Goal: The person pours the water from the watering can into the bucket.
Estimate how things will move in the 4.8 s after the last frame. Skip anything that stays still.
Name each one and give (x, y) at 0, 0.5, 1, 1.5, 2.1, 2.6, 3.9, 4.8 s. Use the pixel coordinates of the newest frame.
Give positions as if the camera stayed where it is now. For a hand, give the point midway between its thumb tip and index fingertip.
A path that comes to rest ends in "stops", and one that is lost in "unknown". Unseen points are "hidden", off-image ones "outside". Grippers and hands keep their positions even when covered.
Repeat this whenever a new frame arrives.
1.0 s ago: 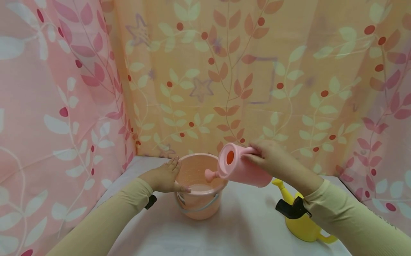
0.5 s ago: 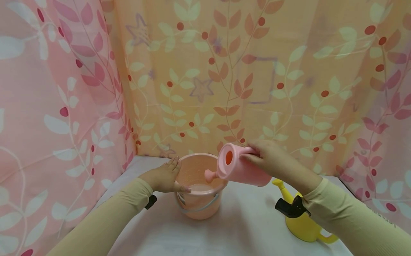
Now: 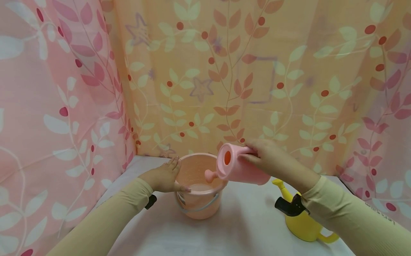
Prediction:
pink watering can: (243, 165) (241, 164) (239, 164) (236, 165) (234, 164) (233, 164) (232, 160) (232, 159)

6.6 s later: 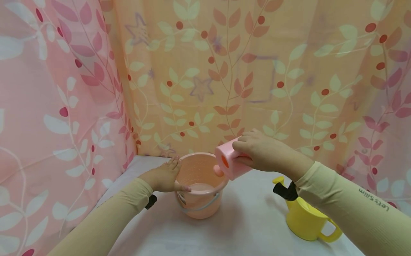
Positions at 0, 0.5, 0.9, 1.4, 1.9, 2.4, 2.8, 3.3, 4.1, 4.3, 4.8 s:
pink watering can: (236, 158) (239, 157) (244, 156) (249, 155) (251, 157) (252, 160) (255, 165) (265, 172) (267, 189) (266, 192) (263, 195)
right hand: (240, 159) (242, 156) (246, 152) (253, 149) (258, 147) (262, 148) (273, 156) (287, 167) (289, 187) (286, 192) (280, 195)

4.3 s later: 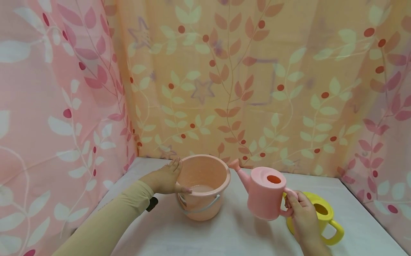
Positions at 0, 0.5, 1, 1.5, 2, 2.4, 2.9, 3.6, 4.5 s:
pink watering can: (266, 194) (263, 198) (258, 201) (253, 201) stops
right hand: (287, 194) (280, 198) (275, 199) (271, 202) (268, 208) (268, 208) (274, 199) (309, 190) (338, 213)

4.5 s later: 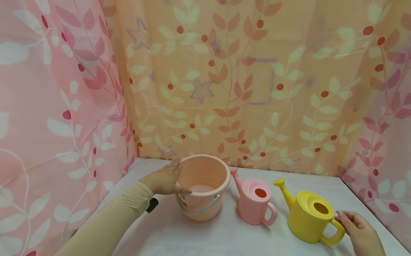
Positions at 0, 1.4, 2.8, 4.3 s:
yellow watering can: (310, 217) (310, 216) (319, 198) (278, 163)
right hand: (339, 212) (332, 227) (343, 205) (298, 160)

